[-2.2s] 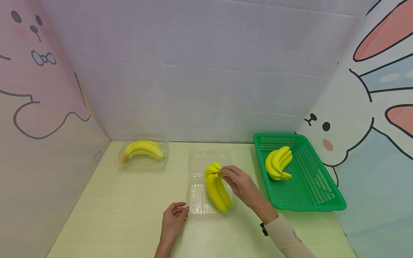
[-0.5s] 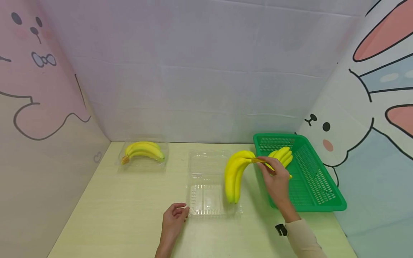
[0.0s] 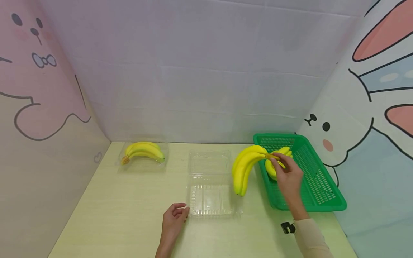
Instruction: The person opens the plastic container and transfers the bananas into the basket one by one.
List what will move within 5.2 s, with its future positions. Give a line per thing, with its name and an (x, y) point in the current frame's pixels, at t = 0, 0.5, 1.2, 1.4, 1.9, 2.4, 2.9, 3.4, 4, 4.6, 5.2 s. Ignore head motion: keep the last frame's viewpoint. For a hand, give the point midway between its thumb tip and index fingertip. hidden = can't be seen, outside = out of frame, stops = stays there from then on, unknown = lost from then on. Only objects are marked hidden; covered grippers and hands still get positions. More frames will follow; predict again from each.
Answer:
yellow banana bunch: (245, 163) (258, 156) (276, 151) (281, 150) (294, 149) (305, 152) (310, 157) (304, 160) (299, 164) stops
right hand: (272, 157) (287, 154) (306, 153) (311, 153) (324, 154) (335, 157) (338, 159) (327, 160) (322, 165) (320, 166) (318, 164)

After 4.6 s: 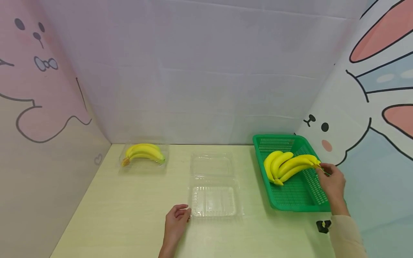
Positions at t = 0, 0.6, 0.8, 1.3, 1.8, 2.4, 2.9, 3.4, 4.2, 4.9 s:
clear plastic clamshell container: (214, 186) (214, 186) (214, 186) (214, 185) (214, 185) (214, 185) (214, 185) (216, 182) (222, 176) (225, 174)
left hand: (188, 207) (188, 208) (188, 208) (188, 208) (188, 207) (188, 207) (189, 206) (192, 203) (199, 196) (204, 193)
right hand: (319, 166) (317, 164) (314, 164) (295, 169) (283, 178) (269, 187) stops

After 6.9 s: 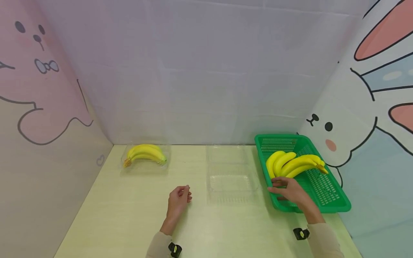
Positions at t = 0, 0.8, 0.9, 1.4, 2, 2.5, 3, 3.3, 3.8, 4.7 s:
left hand: (188, 188) (174, 180) (173, 179) (161, 175) (151, 172) (145, 171) (144, 170) (142, 170) (145, 171) (150, 176)

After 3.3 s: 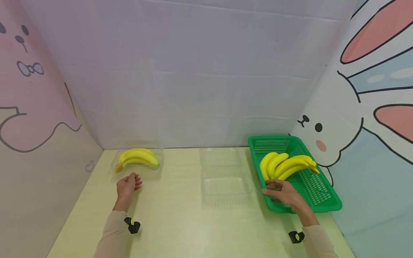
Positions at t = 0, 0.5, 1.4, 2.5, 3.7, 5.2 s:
clear plastic clamshell container: (138, 161) (138, 162) (142, 165) (148, 173) (153, 183) (158, 196)
yellow banana bunch: (138, 156) (138, 157) (142, 161) (148, 168) (153, 177) (157, 189)
left hand: (134, 175) (137, 175) (142, 181) (148, 189) (153, 201) (159, 217)

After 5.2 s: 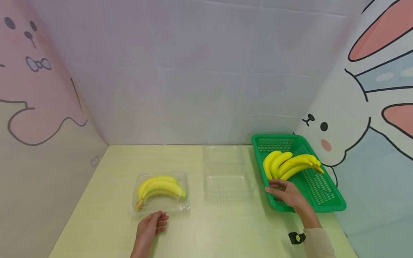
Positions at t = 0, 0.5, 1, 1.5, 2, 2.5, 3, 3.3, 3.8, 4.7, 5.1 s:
left hand: (162, 212) (165, 217) (166, 219) (166, 220) (164, 221) (159, 219) (153, 219) (150, 219) (144, 220) (130, 220) (126, 219)

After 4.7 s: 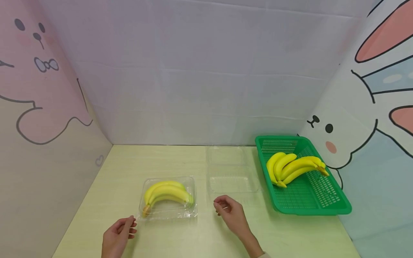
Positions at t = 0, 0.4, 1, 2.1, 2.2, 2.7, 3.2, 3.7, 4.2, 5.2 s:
left hand: (133, 219) (129, 218) (132, 217) (136, 216) stops
right hand: (213, 204) (207, 207) (199, 209) (193, 212) stops

